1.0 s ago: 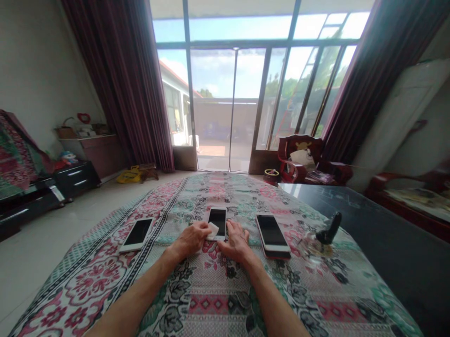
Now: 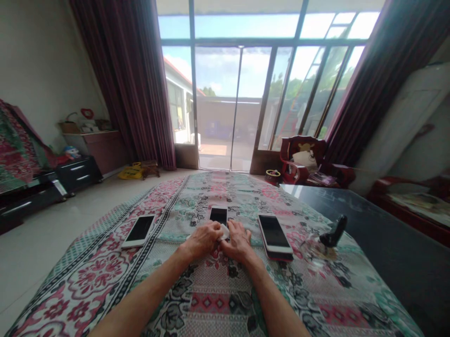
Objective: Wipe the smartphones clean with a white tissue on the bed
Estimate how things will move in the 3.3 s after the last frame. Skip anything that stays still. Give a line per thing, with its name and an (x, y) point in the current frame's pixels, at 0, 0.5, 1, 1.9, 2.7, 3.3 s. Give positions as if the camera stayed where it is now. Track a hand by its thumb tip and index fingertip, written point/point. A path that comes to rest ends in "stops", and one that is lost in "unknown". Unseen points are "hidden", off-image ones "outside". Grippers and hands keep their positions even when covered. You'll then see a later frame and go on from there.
white tissue: (224, 231) (212, 227) (213, 225) hidden (221, 231) (225, 209)
left hand: (218, 238)/(219, 240) (207, 232)/(211, 235) (207, 228)/(213, 230) unknown

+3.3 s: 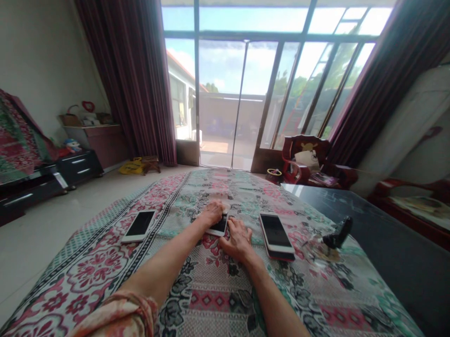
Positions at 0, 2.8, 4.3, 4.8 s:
white tissue: (226, 207) hidden (228, 226) (232, 241)
right hand: (223, 237)/(224, 224) (227, 227)/(228, 213) (233, 233)/(227, 221) (231, 227)/(234, 220)

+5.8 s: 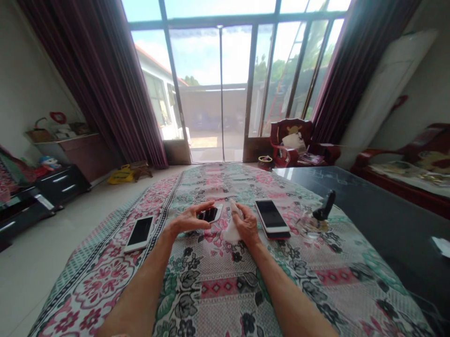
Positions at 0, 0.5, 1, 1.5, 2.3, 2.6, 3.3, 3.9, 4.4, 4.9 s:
white tissue: (232, 227) (221, 214) (227, 231) (218, 214) (216, 215) (224, 232) (220, 232) (217, 233) (224, 231) (218, 233)
left hand: (208, 227)/(215, 202) (209, 223)/(213, 202) (215, 230)/(221, 208) (211, 222)/(213, 202) (208, 219)/(209, 200) (214, 227)/(216, 205) (210, 223)/(211, 203) (207, 220)/(208, 202) (216, 229)/(222, 211) (208, 221)/(208, 203)
right hand: (235, 211)/(233, 205) (223, 215)/(217, 205) (230, 212)/(224, 203) (224, 214)/(218, 204) (221, 218)/(215, 206) (226, 215)/(220, 206) (222, 217)/(216, 207) (220, 219)/(213, 209) (227, 214)/(221, 205) (221, 218)/(214, 209)

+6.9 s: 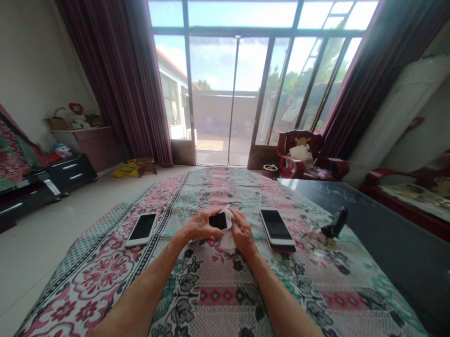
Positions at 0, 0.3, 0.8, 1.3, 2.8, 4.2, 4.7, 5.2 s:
white smartphone: (216, 221) (211, 217) (210, 222) (210, 227) (203, 230) (202, 233) (198, 233) hidden
white tissue: (228, 237) (225, 236) (229, 238) (227, 237) (227, 235) (229, 232) (237, 234) (243, 236)
left hand: (220, 233)/(226, 212) (217, 227)/(217, 208) (212, 233)/(219, 218) (202, 231)/(205, 208) (211, 230)/(210, 202) (209, 231)/(212, 209) (200, 219)/(204, 211) unknown
right hand: (232, 219)/(226, 209) (228, 222)/(222, 212) (233, 221)/(227, 213) (232, 223)/(225, 214) (234, 220)/(229, 212) (237, 219)/(235, 207) (238, 230)/(233, 230) (216, 254)/(224, 263)

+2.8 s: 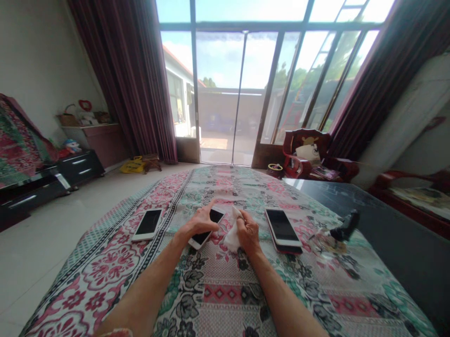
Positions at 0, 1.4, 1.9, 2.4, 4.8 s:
white smartphone: (207, 227) (207, 231) (202, 230) hidden (216, 209)
white tissue: (233, 234) (233, 231) (244, 233) (258, 254) (258, 254)
left hand: (215, 228)/(215, 200) (214, 228)/(217, 207) (205, 216)/(208, 209) unknown
right hand: (239, 219)/(234, 211) (242, 217)/(240, 205) (243, 229)/(238, 229) (221, 252)/(229, 261) unknown

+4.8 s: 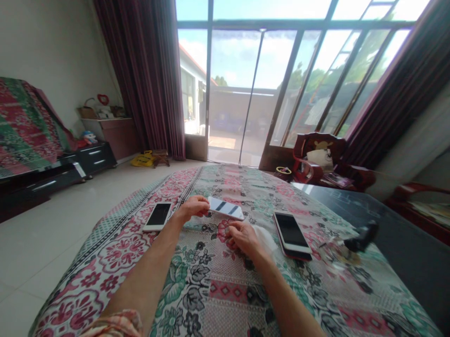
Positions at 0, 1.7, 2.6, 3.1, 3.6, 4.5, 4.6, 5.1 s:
white smartphone: (224, 208) (234, 201) (293, 222) (291, 225) (293, 229) stops
white smartphone: (158, 216) (158, 216) (158, 216) (158, 216) (158, 216) (165, 209) (159, 213) (165, 215)
left hand: (210, 207)/(208, 206) (229, 198)/(231, 195) (288, 225)/(285, 224) (286, 228)/(284, 228) (283, 232)/(286, 231) (173, 209)/(169, 198) (170, 213)/(157, 200) (169, 217)/(155, 205)

